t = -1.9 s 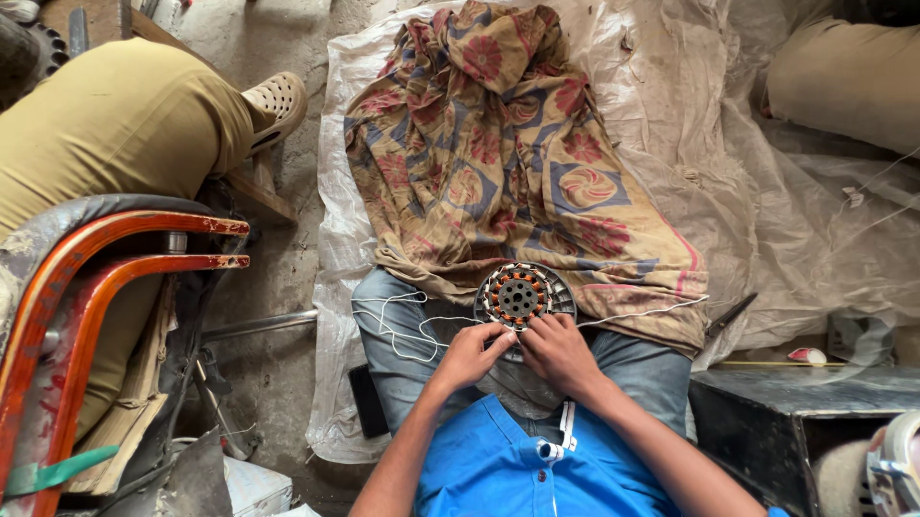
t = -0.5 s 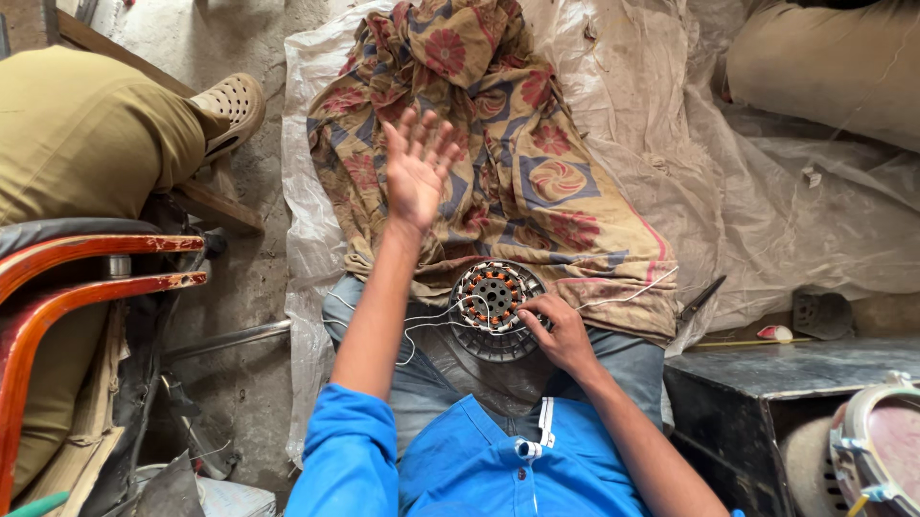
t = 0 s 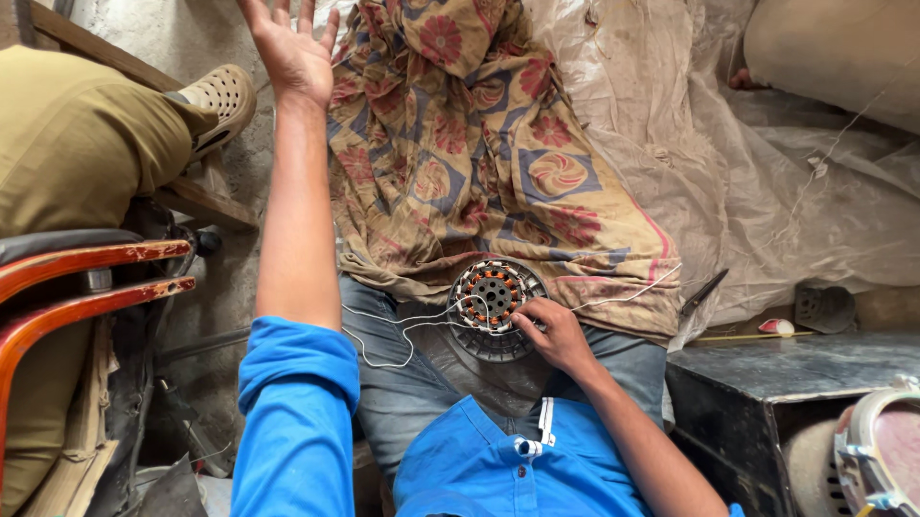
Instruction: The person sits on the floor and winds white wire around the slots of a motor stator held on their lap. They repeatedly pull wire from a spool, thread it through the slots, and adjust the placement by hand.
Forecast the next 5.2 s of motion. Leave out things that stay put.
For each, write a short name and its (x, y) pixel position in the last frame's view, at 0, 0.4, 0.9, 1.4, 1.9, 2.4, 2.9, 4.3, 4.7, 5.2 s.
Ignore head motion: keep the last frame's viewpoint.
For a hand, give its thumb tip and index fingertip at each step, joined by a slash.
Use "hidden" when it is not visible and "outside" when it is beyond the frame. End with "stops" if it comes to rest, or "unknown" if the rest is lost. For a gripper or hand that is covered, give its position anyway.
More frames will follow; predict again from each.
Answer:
motor stator with copper coils: (490, 296) (493, 297) (487, 293) (482, 292) (481, 294) (481, 294) (478, 294) (479, 300) (483, 295) (478, 310)
white cord: (414, 326) (416, 327) (405, 328) (398, 328) (401, 325) (390, 328) (387, 327) (623, 329) (601, 323) (602, 322)
small spool of copper wire: hidden hidden (259, 264) (289, 433) (299, 433) stops
right hand: (516, 319)/(517, 316) (515, 322)/(518, 320) (507, 328)/(510, 323) (499, 333)/(504, 329) (501, 335)/(506, 328) (508, 335)/(511, 325) (514, 350)/(518, 333) (784, 269)/(819, 263) (488, 349)/(491, 332) (488, 341)/(496, 329)

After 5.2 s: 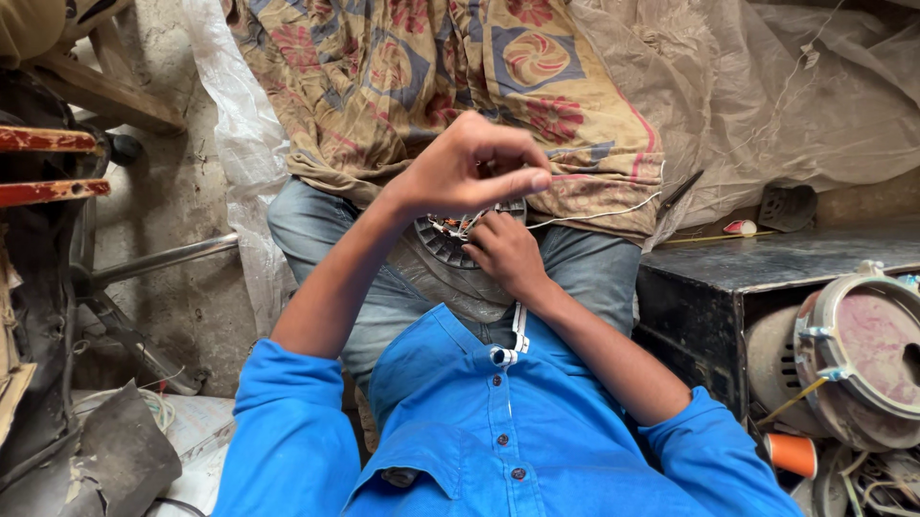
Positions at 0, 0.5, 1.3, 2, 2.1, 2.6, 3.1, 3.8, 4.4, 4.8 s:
motor stator with copper coils: (457, 220) (463, 196) (467, 191) (466, 191) (462, 193) (455, 199) (455, 199) (456, 201) stops
white cord: (589, 217) (577, 216) (576, 214) (578, 214) (580, 215) (623, 204) (617, 207) (574, 231) (580, 235) (583, 244)
left hand: (543, 185)/(544, 177) (572, 123)/(565, 119) (460, 238)/(460, 220) (449, 244)/(463, 226) (448, 242)/(463, 226) (451, 241)/(460, 226) (450, 245)/(462, 228) (450, 247)/(455, 234) stops
right hand: (468, 251)/(476, 239) (474, 250)/(472, 239) (474, 229)/(476, 220) (469, 223)/(472, 215) (471, 224)/(471, 212) (535, 242)/(537, 229) (507, 242)/(519, 209) (490, 286)/(489, 284) (490, 288)/(492, 282) (477, 305)/(478, 296)

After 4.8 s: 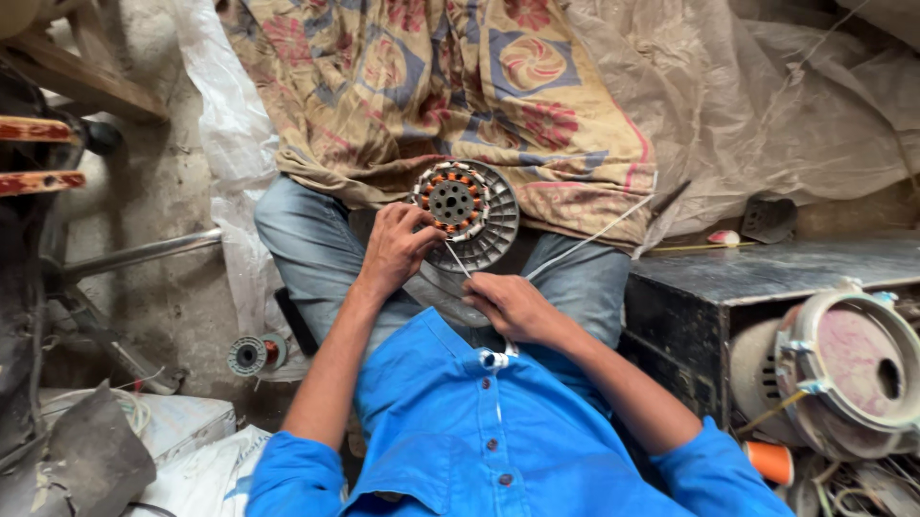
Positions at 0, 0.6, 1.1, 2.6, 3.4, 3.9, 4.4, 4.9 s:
white cord: (575, 247) (551, 244) (524, 237) (389, 213) (384, 228) (337, 232) (325, 233) (339, 227)
left hand: (432, 246)/(442, 236) (435, 275)/(444, 250) (450, 288)/(454, 269) (170, 259)/(192, 259) (141, 251)/(168, 259) (428, 275)/(436, 276) (291, 258)/(200, 211) (179, 228)/(194, 225)
right hand: (466, 307)/(468, 297) (440, 307)/(441, 300) (573, 222)/(576, 214) (575, 190)/(577, 179) (589, 209)/(590, 199) (471, 267)/(477, 257) (523, 249)/(529, 244) (541, 237)/(541, 228)

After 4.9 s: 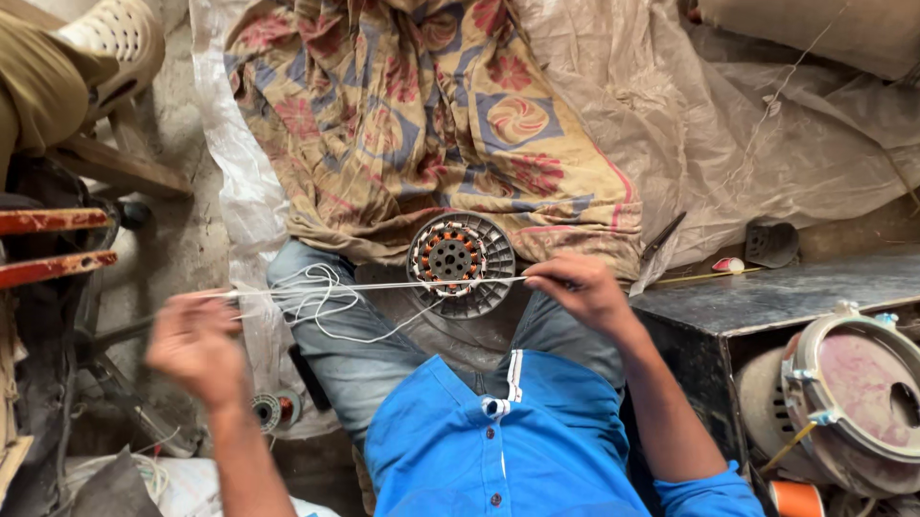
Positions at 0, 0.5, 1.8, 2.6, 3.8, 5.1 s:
white cord: (338, 290) (307, 297) (314, 298) stops
left hand: (195, 301)/(208, 297) (463, 346)/(456, 308) (461, 333)/(464, 324) (455, 313)/(450, 316) (436, 305)/(433, 297) (448, 297)/(443, 296)
right hand: (528, 287)/(528, 278) (469, 334)/(468, 322) (469, 327)/(464, 313) (478, 298)/(474, 293) (462, 269)/(462, 263) (456, 275)/(458, 269)

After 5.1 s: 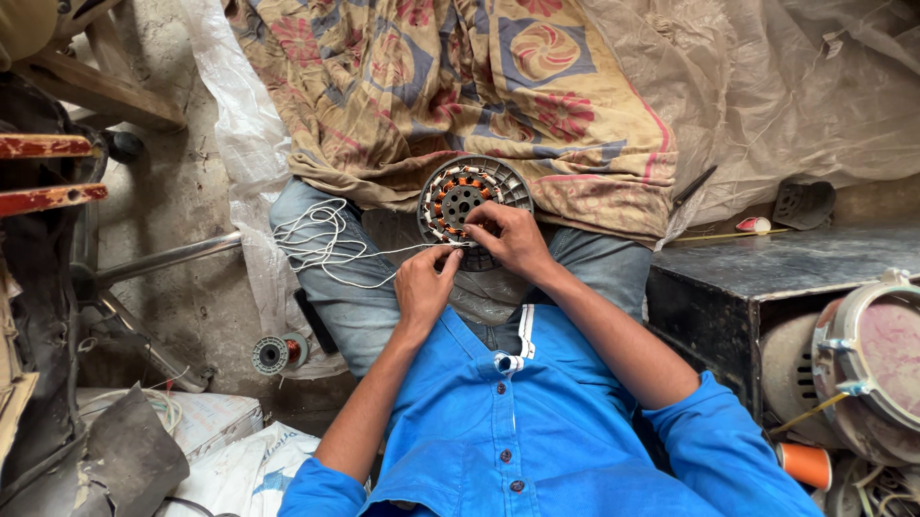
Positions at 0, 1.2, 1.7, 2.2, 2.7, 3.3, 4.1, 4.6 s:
white cord: (325, 244) (323, 244) (321, 241) (322, 244) (540, 238) (323, 242) (336, 232) (517, 213)
left hand: (458, 250)/(453, 249) (449, 327)/(445, 318) (443, 250)/(447, 228) (453, 245)/(445, 224) (450, 242)/(444, 219) (449, 235)/(445, 226) (469, 213)/(475, 197) (463, 213)/(468, 200)
right hand: (468, 228)/(470, 221) (453, 284)/(440, 271) (464, 278)/(451, 265) (460, 309)/(437, 305) (832, 197)/(806, 185) (490, 259)/(497, 249) (508, 236)/(522, 201) (553, 208)/(549, 202)

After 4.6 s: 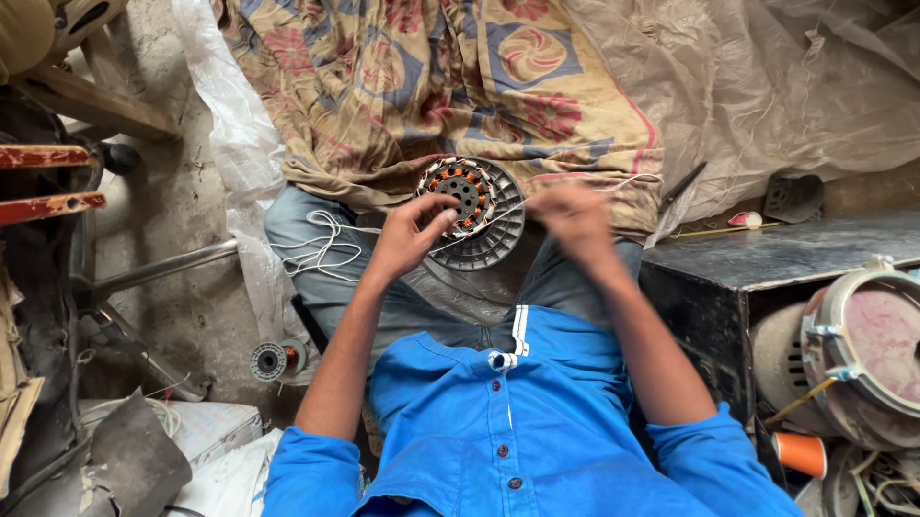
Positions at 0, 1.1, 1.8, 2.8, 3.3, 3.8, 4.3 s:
white cord: (503, 214) (513, 216) (568, 209) (567, 200) (583, 195) (551, 187) (587, 187)
left hand: (450, 216)/(455, 204) (458, 233)/(456, 216) (452, 216)/(462, 201) (462, 239)/(459, 220) (462, 202)/(469, 195) (463, 207)/(461, 199) (461, 198)/(469, 193)
right hand: (539, 208)/(534, 202) (731, 134)/(725, 129) (490, 248)/(496, 244) (795, 124)/(800, 123) (498, 241)/(498, 222) (657, 156)/(640, 148) (491, 241)/(502, 223)

